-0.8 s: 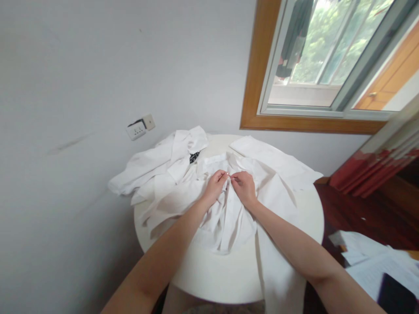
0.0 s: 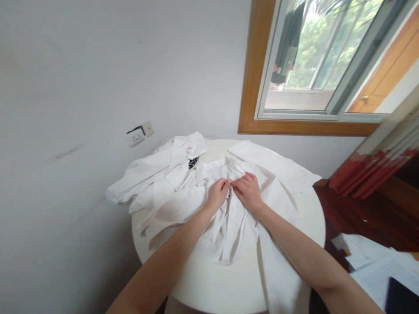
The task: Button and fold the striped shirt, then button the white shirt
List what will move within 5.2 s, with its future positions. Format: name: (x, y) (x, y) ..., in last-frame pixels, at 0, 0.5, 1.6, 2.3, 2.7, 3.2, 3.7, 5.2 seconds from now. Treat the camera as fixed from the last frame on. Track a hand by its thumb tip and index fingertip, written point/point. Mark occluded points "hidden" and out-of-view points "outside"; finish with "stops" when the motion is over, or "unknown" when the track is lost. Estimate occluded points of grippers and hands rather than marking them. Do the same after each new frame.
left hand: (229, 182)/(230, 187) (228, 181)/(228, 187) (227, 182)/(229, 180) (227, 182)/(231, 179) (221, 176)/(221, 175) (212, 178)/(213, 176) (227, 186)/(230, 184) (231, 190)/(229, 194)
right hand: (233, 188)/(230, 187) (232, 187)/(229, 186) (232, 191)/(227, 189) (232, 192)/(227, 191) (241, 180)/(236, 178) (240, 184)/(235, 179) (234, 188)/(232, 185) (234, 195)/(228, 188)

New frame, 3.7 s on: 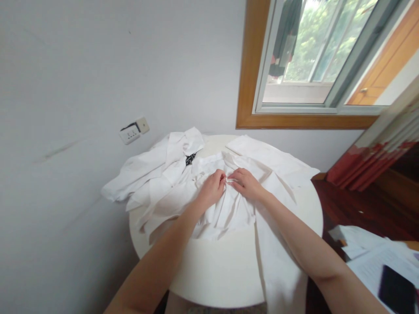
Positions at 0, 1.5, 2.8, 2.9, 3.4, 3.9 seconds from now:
left hand: (224, 180)/(227, 178) (229, 185)/(227, 189) (227, 181)/(227, 185) (226, 180)/(226, 184) (218, 173)/(218, 173) (205, 168)/(197, 168)
right hand: (232, 183)/(230, 179) (231, 189)/(225, 183) (228, 186)/(229, 184) (228, 185)/(229, 184) (234, 179)/(234, 181) (237, 169)/(237, 164)

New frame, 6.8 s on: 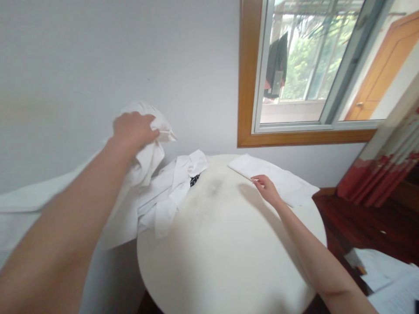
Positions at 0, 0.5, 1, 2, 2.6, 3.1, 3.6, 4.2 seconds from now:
white button-up shirt: (134, 170) (163, 186) (162, 183) (164, 188) stops
long white collared shirt with ties: (274, 176) (271, 175) (273, 175) (246, 199) (248, 204) (248, 199) (235, 207) (233, 214)
left hand: (160, 132)/(151, 120) (187, 166)/(181, 157) (198, 173)/(192, 158) (231, 206)/(232, 198) (231, 204)/(235, 197) (224, 199)/(216, 186) (207, 195)/(210, 189) (216, 210)/(219, 196)
right hand: (254, 181)/(251, 180) (270, 191)/(272, 186) (286, 191)/(283, 190) (264, 192)/(266, 188) (252, 192)/(251, 192) (225, 230)/(223, 228) unknown

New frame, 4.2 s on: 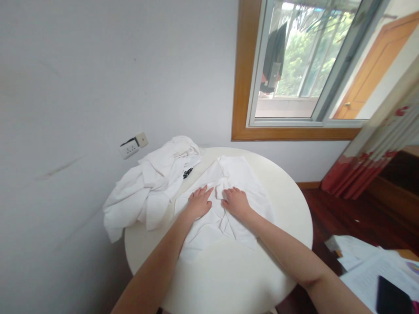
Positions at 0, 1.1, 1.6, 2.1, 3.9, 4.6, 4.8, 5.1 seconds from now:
long white collared shirt with ties: (225, 206) (230, 231) (242, 235) (247, 232) (244, 233) (238, 232) stops
left hand: (208, 202)/(212, 189) (234, 216)/(241, 202) (238, 212)/(235, 197) (234, 215)/(230, 203) (227, 187)/(229, 187) (217, 189)/(220, 184) (225, 189)/(225, 180) (227, 196)/(224, 186)
right hand: (225, 201)/(225, 195) (259, 164)/(252, 161) (250, 166)/(243, 160) unknown

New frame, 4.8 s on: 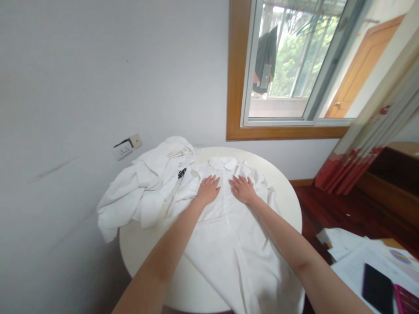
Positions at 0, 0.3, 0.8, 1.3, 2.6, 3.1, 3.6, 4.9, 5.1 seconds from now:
long white collared shirt with ties: (230, 227) (231, 229) (225, 235) stops
left hand: (219, 187)/(219, 179) (221, 194)/(218, 185) (215, 186)/(213, 186) (212, 182)/(214, 177) (214, 182)/(216, 181) (214, 181)/(213, 182) (214, 182)/(216, 185) (216, 191)/(218, 189) (217, 191)/(217, 189)
right hand: (233, 189)/(230, 181) (234, 191)/(230, 188) (224, 188)/(221, 186) (223, 182)/(219, 178) (220, 177)/(219, 181) (215, 187)/(212, 179) (215, 185)/(215, 184) (229, 170)/(230, 171) (227, 171)/(226, 169)

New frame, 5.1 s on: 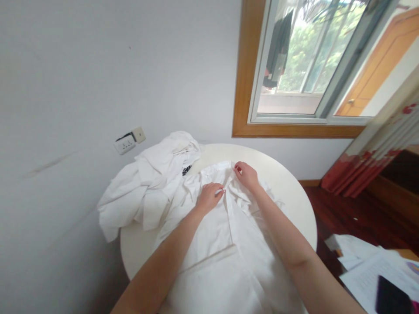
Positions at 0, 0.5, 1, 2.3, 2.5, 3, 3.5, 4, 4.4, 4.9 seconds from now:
long white collared shirt with ties: (232, 238) (233, 238) (233, 238) (233, 239) (233, 239) (233, 238) (236, 230) (235, 227) stops
left hand: (224, 191)/(225, 189) (224, 192)/(227, 189) (223, 192)/(227, 190) (225, 196)/(224, 198) (225, 194)/(224, 198) (216, 188)/(213, 190) (231, 199)/(234, 200) (225, 193)/(227, 191) (226, 196)/(228, 195) (226, 196)/(227, 195)
right hand: (236, 170)/(235, 168) (229, 194)/(224, 183) (231, 189)/(226, 189) (229, 197)/(225, 197) (230, 196)/(226, 196) (234, 189)/(234, 188) (237, 180)/(236, 179) (234, 185)/(225, 177) (230, 196)/(224, 193) (233, 199)/(226, 193)

